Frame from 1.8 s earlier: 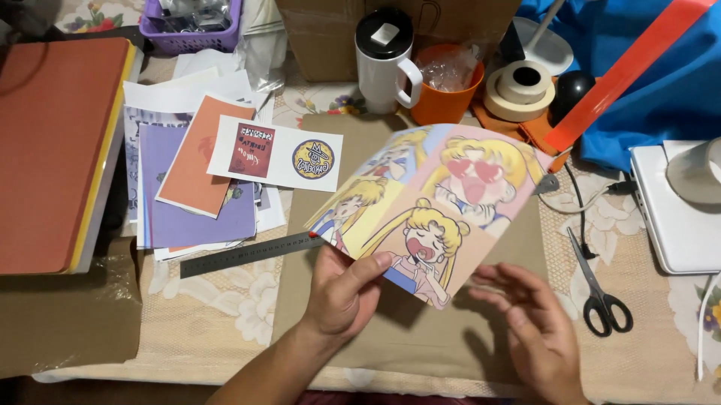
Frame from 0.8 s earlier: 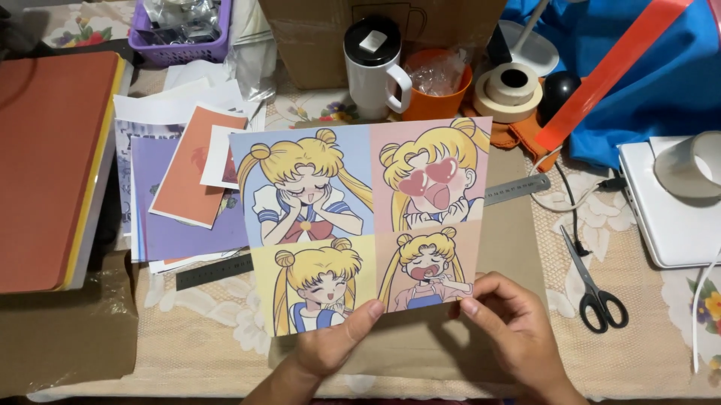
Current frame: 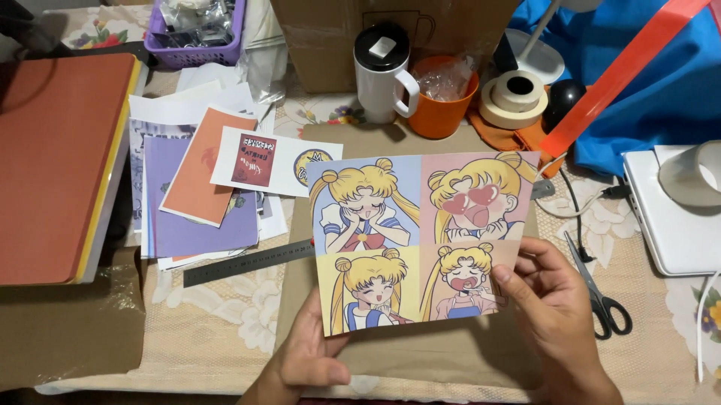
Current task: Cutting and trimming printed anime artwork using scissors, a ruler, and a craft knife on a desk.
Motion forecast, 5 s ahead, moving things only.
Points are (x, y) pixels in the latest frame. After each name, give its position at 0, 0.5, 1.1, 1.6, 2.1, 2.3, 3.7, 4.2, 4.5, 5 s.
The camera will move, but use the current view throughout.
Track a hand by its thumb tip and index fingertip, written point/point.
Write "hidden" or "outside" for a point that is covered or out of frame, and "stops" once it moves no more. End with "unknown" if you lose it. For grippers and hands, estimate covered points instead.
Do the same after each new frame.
four-panel Sailor Moon print: (419, 242) (423, 254) (417, 256) (425, 288) (481, 281) (486, 278) (494, 275) (494, 275) (495, 279) (492, 272)
white sheet with two logos: (275, 162) (275, 162) (275, 162) (275, 162) (295, 165) (298, 165) (362, 161) stops
left hand: (348, 369)/(358, 270) (337, 279)/(365, 258) (337, 280)/(363, 262) (338, 294)/(352, 272) (277, 196)/(290, 140) (271, 204)/(302, 127) unknown
right hand: (499, 273)/(500, 247) (502, 277)/(507, 254) (494, 280)/(497, 255) (492, 313)/(493, 281) (540, 318)/(550, 290) (546, 320)/(556, 293) (554, 319)/(565, 289) (552, 320)/(562, 291) (554, 321)/(563, 293) (546, 319)/(557, 291)

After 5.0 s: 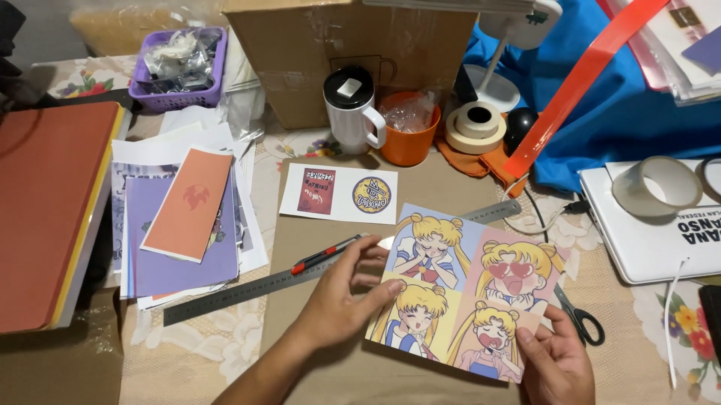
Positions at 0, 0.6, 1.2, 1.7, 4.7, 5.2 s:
four-panel Sailor Moon print: (465, 292) (409, 280) (364, 316) (159, 320) (468, 330) (468, 330)
purple print with round yellow creature: (180, 259) (180, 259) (180, 259) (180, 259) (206, 226) (207, 157)
orange print with flame motif: (188, 205) (188, 205) (188, 205) (188, 205) (188, 205) (173, 185)
left hand: (398, 285)/(382, 240) (347, 298)/(363, 280) (314, 337)/(329, 316) (155, 348)/(171, 313) (199, 166)/(213, 167) (164, 94)/(173, 90)
right hand: (523, 336)/(532, 307) (481, 296)/(484, 265) (439, 319)/(430, 285) (421, 343)/(419, 345) unknown

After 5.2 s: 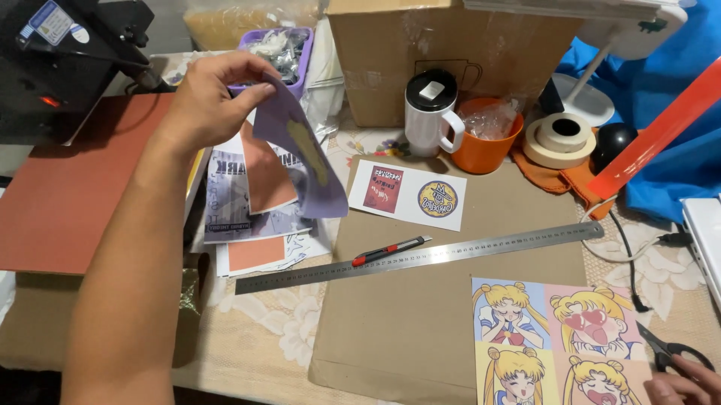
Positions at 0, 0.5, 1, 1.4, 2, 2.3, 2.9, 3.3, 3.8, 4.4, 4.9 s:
purple print with round yellow creature: (302, 146) (420, 162) (453, 259) (423, 291) (413, 323) (410, 312) (244, 216) (256, 153) (274, 172) (284, 165) (293, 159)
Linkin Park print: (231, 197) (231, 197) (231, 197) (231, 197) (231, 197) (231, 197) (231, 197) (231, 197) (231, 197) (296, 224) (331, 205)
left hand: (270, 87)/(278, 84) (348, 96)/(339, 64) (385, 296)/(366, 256) (362, 343)/(332, 268) (373, 334)/(369, 288) (366, 324)/(357, 274) (224, 254)/(184, 220) (228, 162)/(219, 143) (296, 225)/(292, 182) (295, 205)/(295, 175) (315, 203)/(329, 171)
right hand: (646, 384)/(674, 361) (621, 378)/(657, 346) (535, 299)/(569, 284) (495, 291)/(491, 289) (475, 317)/(460, 268) (476, 316)/(462, 264) (479, 287)/(465, 251) (402, 242)/(392, 214) (315, 230)/(321, 205) (334, 213)/(335, 199) (356, 197)/(354, 181)

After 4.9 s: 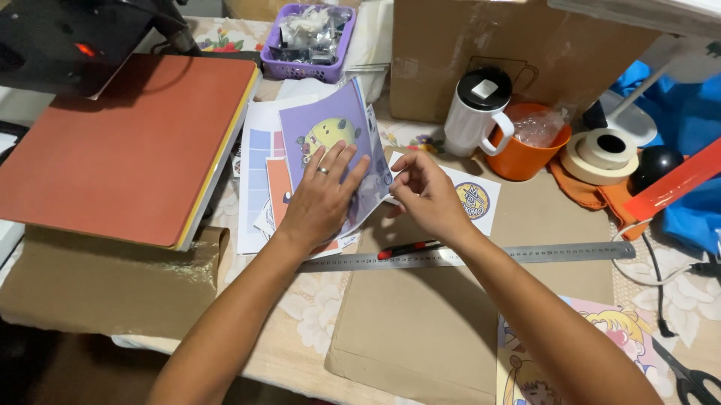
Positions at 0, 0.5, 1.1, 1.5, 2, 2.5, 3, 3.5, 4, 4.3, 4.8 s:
four-panel Sailor Moon print: (580, 358) (580, 358) (580, 358) (628, 375) (627, 392) outside outside stops
purple print with round yellow creature: (329, 141) (315, 131) (320, 137) stops
Linkin Park print: (370, 194) (386, 195) (495, 316) (497, 326) (497, 332) (497, 334) (544, 363) (528, 363) (515, 358) (514, 353) (527, 348)
long steel ruler: (442, 258) (442, 258) (442, 258) (442, 258) (442, 258) (442, 258) (442, 258) (442, 258) (442, 258) (455, 259) (461, 261)
red and black craft knife: (408, 250) (408, 250) (408, 250) (408, 250) (408, 250) (408, 250) (408, 250) (431, 249) (463, 248) (462, 257) (481, 258)
left hand: (345, 189)/(367, 158) (334, 182)/(350, 166) (436, 346)/(435, 299) (445, 322)/(418, 274) (443, 325)/(417, 273) (447, 328)/(430, 285) (464, 319)/(459, 286) (445, 265)/(448, 249) (433, 272)/(433, 238) (418, 264)/(416, 253) (417, 255)/(425, 261)
right hand: (393, 188)/(392, 172) (441, 206)/(432, 191) (567, 397)/(544, 372) outside/(669, 370) outside/(644, 384) outside outside/(627, 362) (540, 402)/(582, 329) outside outside/(550, 393) outside/(548, 390)

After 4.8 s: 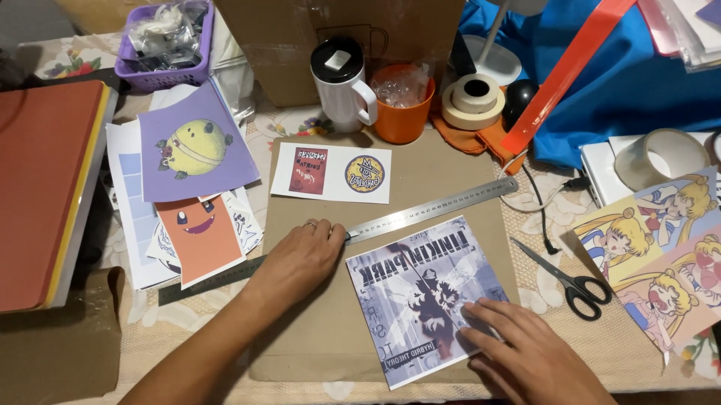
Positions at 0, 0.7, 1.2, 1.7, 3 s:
long steel ruler: (351, 236) (343, 239) (344, 236) (346, 276) (336, 266)
red and black craft knife: (318, 235) (268, 236) stops
left hand: (321, 241)/(330, 244) (307, 257)/(307, 243) (321, 267)/(317, 231) (330, 297)/(331, 272) (310, 295)/(309, 274)
right hand: (471, 371)/(460, 332) (415, 227)/(410, 219) (413, 213)/(411, 207) (430, 255)/(419, 235) (427, 275)/(428, 245)

